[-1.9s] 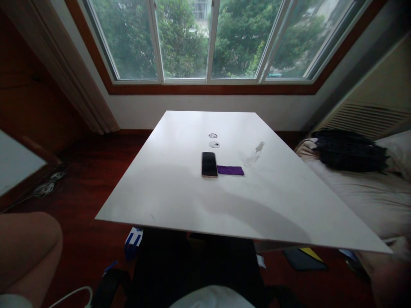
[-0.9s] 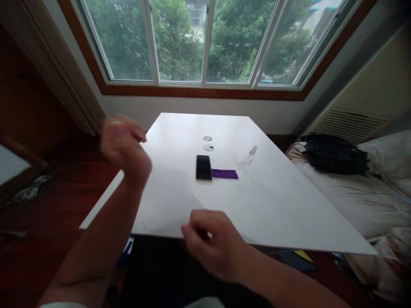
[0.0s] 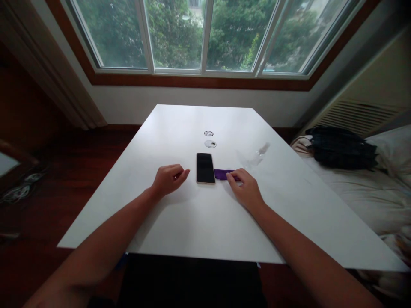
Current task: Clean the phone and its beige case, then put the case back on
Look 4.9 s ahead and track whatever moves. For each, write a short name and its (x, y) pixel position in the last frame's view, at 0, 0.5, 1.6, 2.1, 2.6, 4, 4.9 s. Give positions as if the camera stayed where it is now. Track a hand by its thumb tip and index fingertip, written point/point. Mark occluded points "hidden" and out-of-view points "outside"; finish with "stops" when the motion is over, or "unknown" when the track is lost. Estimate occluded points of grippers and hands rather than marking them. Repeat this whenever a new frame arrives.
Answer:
black smartphone: (205, 168) (205, 168) (205, 168) (205, 168) (204, 166) (188, 168) (188, 167)
beige phone case: (205, 169) (205, 169) (205, 169) (205, 169) (203, 168) (188, 169) (188, 168)
folded purple cloth: (225, 175) (225, 175) (225, 175) (225, 175) (225, 175) (212, 170) (211, 170)
clear spray bottle: (259, 155) (259, 155) (259, 155) (259, 155) (241, 152) stops
left hand: (187, 172)/(178, 178) (187, 173)/(175, 179) (186, 170)/(173, 176) (194, 177)/(195, 174) (200, 184)/(203, 174) (192, 182)/(192, 169) (193, 175)/(192, 167)
right hand: (229, 175)/(230, 178) (228, 178)/(229, 180) (222, 177)/(223, 173) (249, 160)/(264, 155) (240, 156)/(259, 146) (217, 169)/(215, 165) (217, 170)/(215, 167)

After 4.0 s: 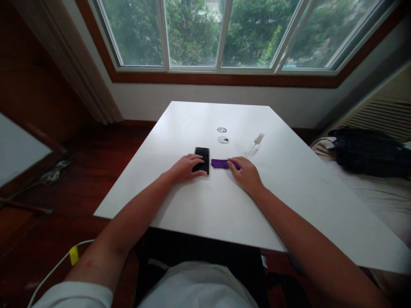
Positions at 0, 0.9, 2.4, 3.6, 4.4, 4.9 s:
left hand: (206, 174)/(205, 162) (207, 167)/(206, 161) (207, 171)/(203, 157) (216, 196)/(217, 179) stops
right hand: (230, 163)/(229, 160) (230, 164)/(228, 161) (216, 173)/(220, 160) (218, 197)/(216, 179) stops

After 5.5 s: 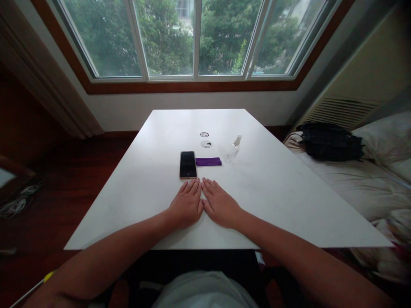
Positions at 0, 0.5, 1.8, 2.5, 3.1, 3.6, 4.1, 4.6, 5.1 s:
black smartphone: (188, 164) (188, 164) (188, 164) (180, 172) (192, 180) stops
beige phone case: (188, 166) (188, 166) (188, 166) (180, 174) (192, 182) stops
left hand: (202, 201)/(203, 184) (203, 201)/(203, 184) (177, 162)/(171, 174) (172, 163)/(173, 163) (181, 160)/(187, 168) (181, 163)/(187, 170) (177, 163)/(184, 169) (176, 161)/(190, 170) (175, 158)/(190, 169)
right hand: (205, 201)/(201, 184) (204, 201)/(201, 183) (206, 177)/(206, 176) (179, 185)/(189, 170) (194, 199)/(203, 179) (194, 199)/(206, 176) (193, 201)/(207, 175) (191, 203)/(204, 173) (189, 202)/(203, 174)

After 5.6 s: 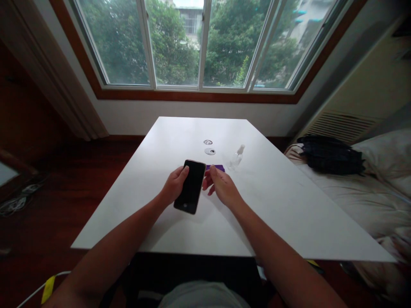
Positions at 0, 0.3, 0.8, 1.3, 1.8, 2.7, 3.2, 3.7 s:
black smartphone: (190, 186) (191, 190) (193, 194) (193, 189) (195, 186) (187, 182) (224, 190) (222, 197)
beige phone case: (191, 187) (192, 192) (195, 196) (195, 194) (197, 186) (186, 205) (187, 201) (187, 196)
left hand: (190, 168)/(194, 175) (193, 170)/(195, 179) (196, 172)/(199, 181) (205, 186)/(198, 167) (202, 187)/(196, 163) (186, 163)/(183, 168) (203, 198)/(198, 181) (203, 197)/(195, 182)
right hand: (210, 167)/(204, 179) (206, 165)/(205, 181) (212, 167)/(209, 184) (209, 170)/(207, 186) (207, 171)/(207, 189) (192, 185)/(189, 183) (225, 201)/(226, 197) (225, 205)/(225, 199)

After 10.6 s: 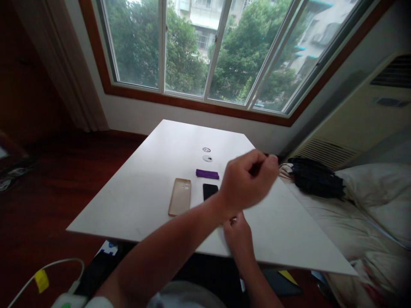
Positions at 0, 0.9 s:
left hand: (279, 156)/(261, 173) (175, 160)/(167, 168)
right hand: (226, 207)/(228, 204) (226, 209)/(228, 214)

